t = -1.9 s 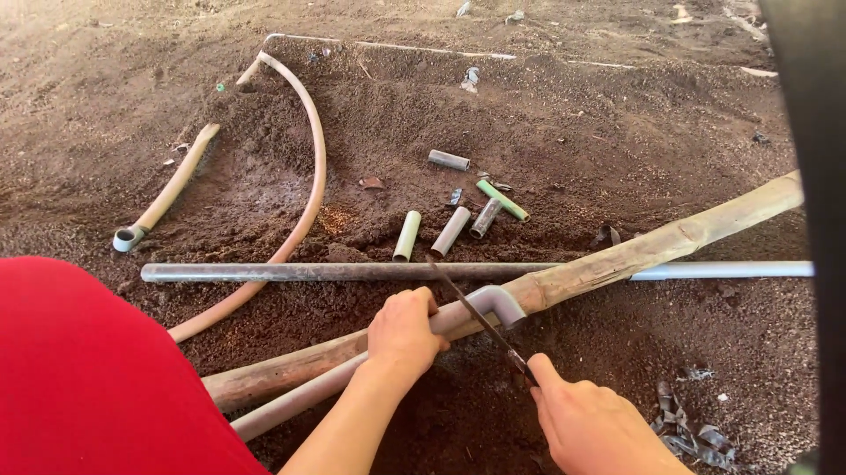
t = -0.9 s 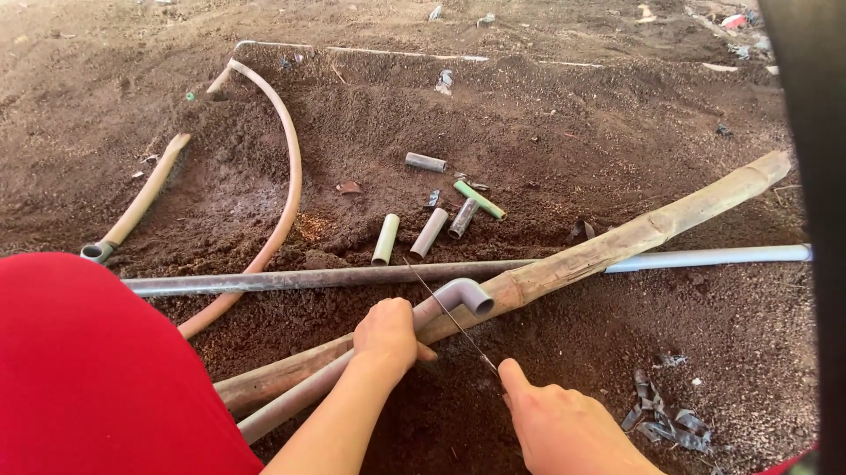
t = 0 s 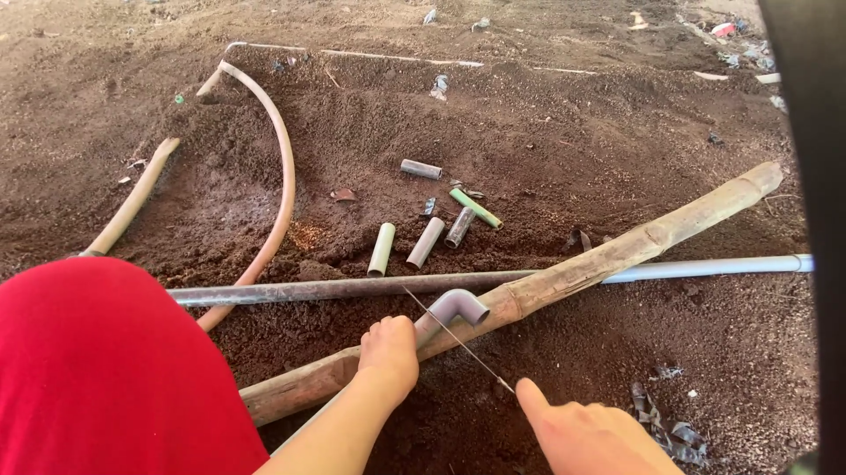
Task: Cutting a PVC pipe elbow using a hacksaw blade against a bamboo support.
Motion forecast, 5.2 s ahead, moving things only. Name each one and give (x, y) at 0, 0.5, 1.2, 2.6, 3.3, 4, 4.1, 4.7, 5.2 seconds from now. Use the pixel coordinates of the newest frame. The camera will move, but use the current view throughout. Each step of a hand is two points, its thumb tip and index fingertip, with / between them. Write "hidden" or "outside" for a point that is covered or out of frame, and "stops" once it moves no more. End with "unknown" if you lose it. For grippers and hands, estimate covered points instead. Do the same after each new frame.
grey PVC pipe with elbow: (426, 329) (425, 325) (423, 325) (423, 326) (426, 326) (425, 325) (424, 325) (416, 336) (405, 334)
hacksaw blade with black handle: (461, 342) (432, 315) (452, 331) (421, 305) (462, 335) (485, 266) (473, 232) (466, 298) (450, 297)
left hand: (394, 360)/(407, 344) (391, 354)/(404, 345) (387, 353)/(402, 344) (391, 353)/(402, 339) (393, 357)/(406, 342) (391, 350)/(407, 347) (390, 352)/(406, 347) (417, 362)/(411, 328) (392, 362)/(391, 330)
right hand: (553, 466)/(535, 410) (527, 391)/(499, 374) (541, 418)/(533, 399) (469, 361)/(480, 362) (516, 401)/(533, 393) (535, 369)/(542, 359) (512, 341)/(522, 340) (503, 376)/(516, 383) (516, 395)/(504, 386)

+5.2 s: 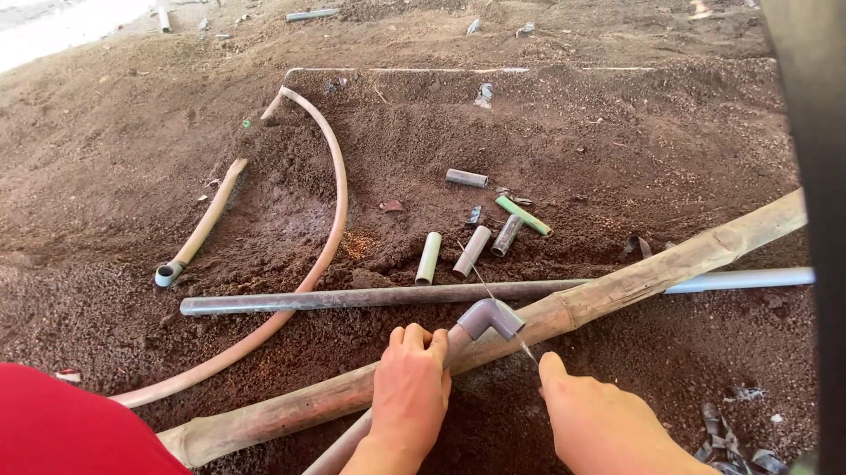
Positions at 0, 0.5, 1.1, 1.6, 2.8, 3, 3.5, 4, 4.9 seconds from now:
hacksaw blade with black handle: (500, 306) (485, 304) (468, 342) (468, 349) (482, 353) (475, 345) (460, 336) (449, 326) (470, 343)
left hand: (442, 369)/(441, 338) (433, 369)/(427, 324) (429, 377)/(424, 345) (424, 375)/(427, 344) (437, 371)/(435, 351) (432, 359)/(437, 350) (430, 366)/(439, 351) (461, 391)/(436, 347) (459, 388)/(436, 347)
right hand: (570, 410)/(557, 399) (582, 427)/(551, 368) (573, 470)/(510, 371) outside/(518, 391) (556, 458)/(554, 407) (582, 438)/(544, 374) (543, 415)/(531, 386) (533, 385)/(512, 367) (560, 430)/(540, 394)

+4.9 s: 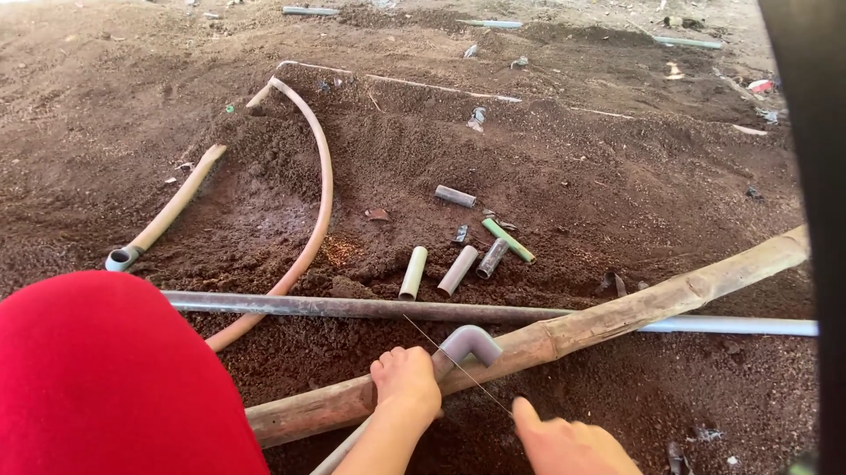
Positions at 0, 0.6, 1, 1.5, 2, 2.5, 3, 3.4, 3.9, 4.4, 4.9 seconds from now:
hacksaw blade with black handle: (459, 367) (441, 349) (461, 365) (473, 376) (458, 364) (454, 361) (450, 359) (426, 336) (437, 346) (429, 336) (434, 342)
left hand: (439, 413)/(418, 368) (418, 403)/(417, 370) (420, 403)/(416, 366) (418, 407)/(418, 370) (419, 411)/(418, 372) (420, 398)/(419, 372) (419, 399)/(416, 371) (418, 400)/(417, 373) (417, 401)/(417, 372) (416, 399)/(418, 373) (414, 392)/(418, 371)
right hand: (548, 465)/(527, 426) (518, 420)/(494, 406) (525, 441)/(533, 441) (535, 444)/(553, 448) (525, 443)/(527, 440) (513, 427)/(516, 424) (537, 437)/(520, 426) (506, 407)/(489, 403) (506, 408)/(487, 400) (497, 403)/(488, 407) (475, 398)/(491, 411)

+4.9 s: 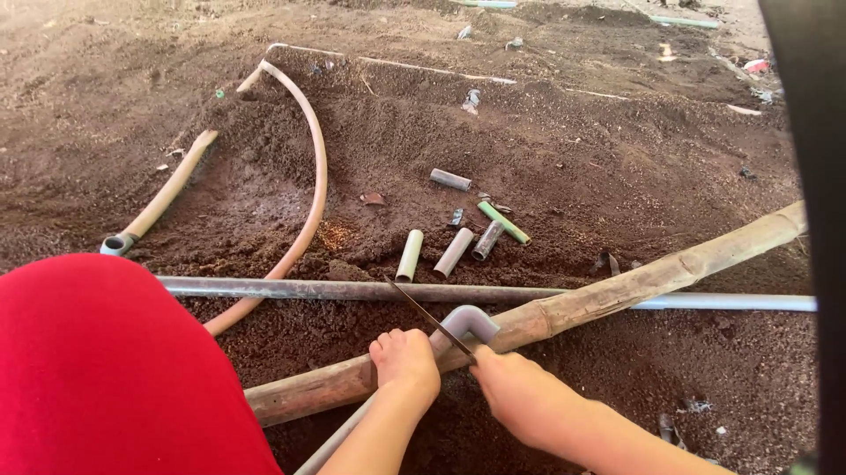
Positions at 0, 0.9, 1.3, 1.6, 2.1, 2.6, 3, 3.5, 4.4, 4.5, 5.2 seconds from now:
grey PVC pipe with elbow: (439, 342) (440, 345) (439, 345) (440, 343) (440, 344) (439, 342) (440, 342) (442, 343) (451, 352) (451, 353) (459, 350)
hacksaw blade with black handle: (432, 319) (461, 343) (475, 354) (432, 318) (428, 316) (449, 333) (472, 351) (490, 368) (499, 282) (499, 280) (496, 287)
left hand: (413, 369)/(416, 349) (415, 369)/(414, 349) (416, 381)/(414, 351) (417, 382)/(415, 351) (417, 375)/(416, 350) (416, 374)/(416, 350) (415, 383)/(414, 350) (419, 386)/(416, 351) (453, 388)/(438, 364) (466, 390)/(435, 363) (458, 311)/(470, 376)
right hand: (472, 372)/(488, 385) (508, 404)/(528, 411) (530, 421)/(550, 422) (469, 368)/(496, 383) (462, 367)/(482, 384) (492, 385)/(513, 399) (526, 413)/(551, 420) (549, 438)/(578, 441) (508, 341)/(513, 352) (504, 347)/(511, 357) (510, 359)/(511, 359)

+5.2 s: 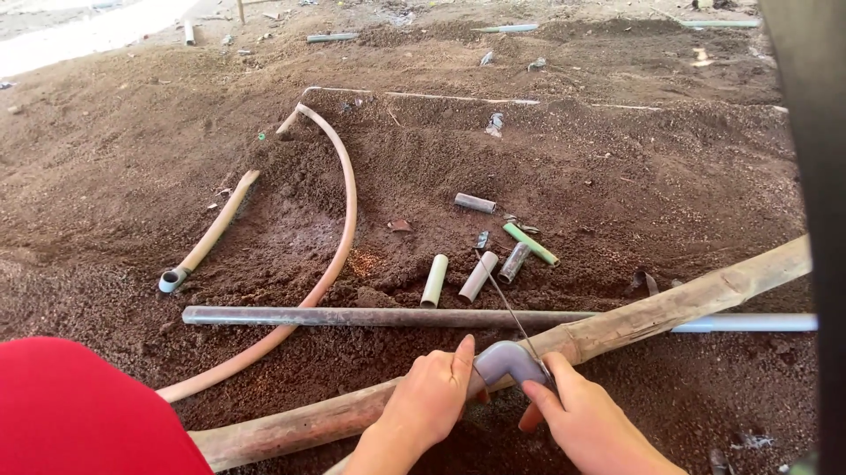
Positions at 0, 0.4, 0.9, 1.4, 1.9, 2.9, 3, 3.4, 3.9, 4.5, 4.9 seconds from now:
grey PVC pipe with elbow: (476, 377) (467, 374) (456, 360) (460, 382) stops
hacksaw blade with black handle: (512, 313) (517, 316) (480, 367) (490, 393) (496, 398) (500, 403) (500, 403) (496, 400) (497, 396) (484, 381) (485, 383)
left hand: (471, 339)/(487, 405) (487, 385)/(471, 369) (441, 371)/(443, 349) (473, 418)/(443, 378) (470, 417)/(441, 376) (446, 406)/(439, 379) (446, 405)/(439, 379) (444, 408)/(438, 377) stops
right hand: (528, 387)/(530, 387) (534, 377)/(537, 391) (526, 439)/(520, 412) outside/(546, 427) outside/(558, 450) outside/(557, 461) outside/(558, 462) outside/(550, 454) outside/(554, 461) outside/(539, 439) outside/(542, 453)

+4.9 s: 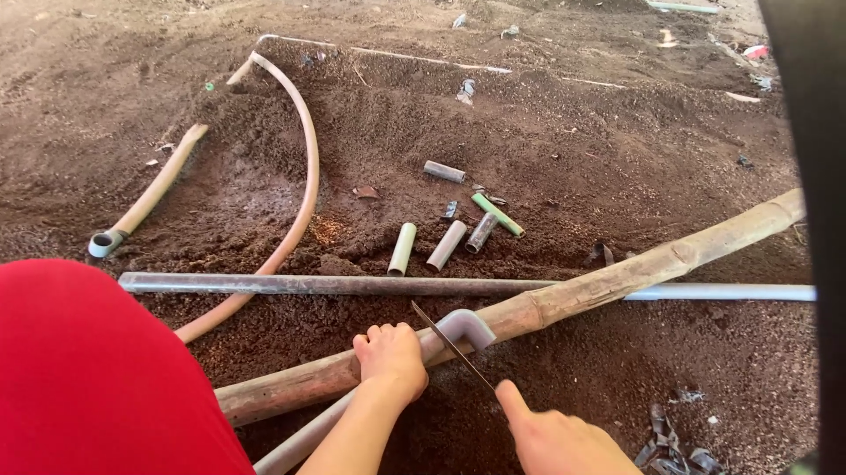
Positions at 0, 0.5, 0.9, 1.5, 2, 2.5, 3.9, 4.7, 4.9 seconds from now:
grey PVC pipe with elbow: (428, 343) (428, 343) (429, 344) (429, 345) (430, 341) (430, 342) (432, 343) (415, 315) (410, 305)
hacksaw blade with black handle: (455, 348) (447, 342) (429, 323) (437, 331) (438, 332) (438, 332) (479, 368) (527, 280) (519, 274)
left hand: (407, 376)/(403, 343) (406, 379)/(404, 343) (408, 374)/(403, 342) (408, 377)/(404, 344) (408, 374)/(404, 343) (410, 383)/(404, 344) (406, 383)/(407, 344) (411, 340)/(403, 320) (411, 327)/(400, 304)
right hand: (520, 466)/(508, 413) (509, 454)/(498, 405) (501, 406)/(468, 360) (508, 411)/(481, 374) (501, 412)/(486, 389) (505, 412)/(485, 385) (535, 442)/(547, 428) (540, 355)/(526, 362) (530, 349)/(513, 363)

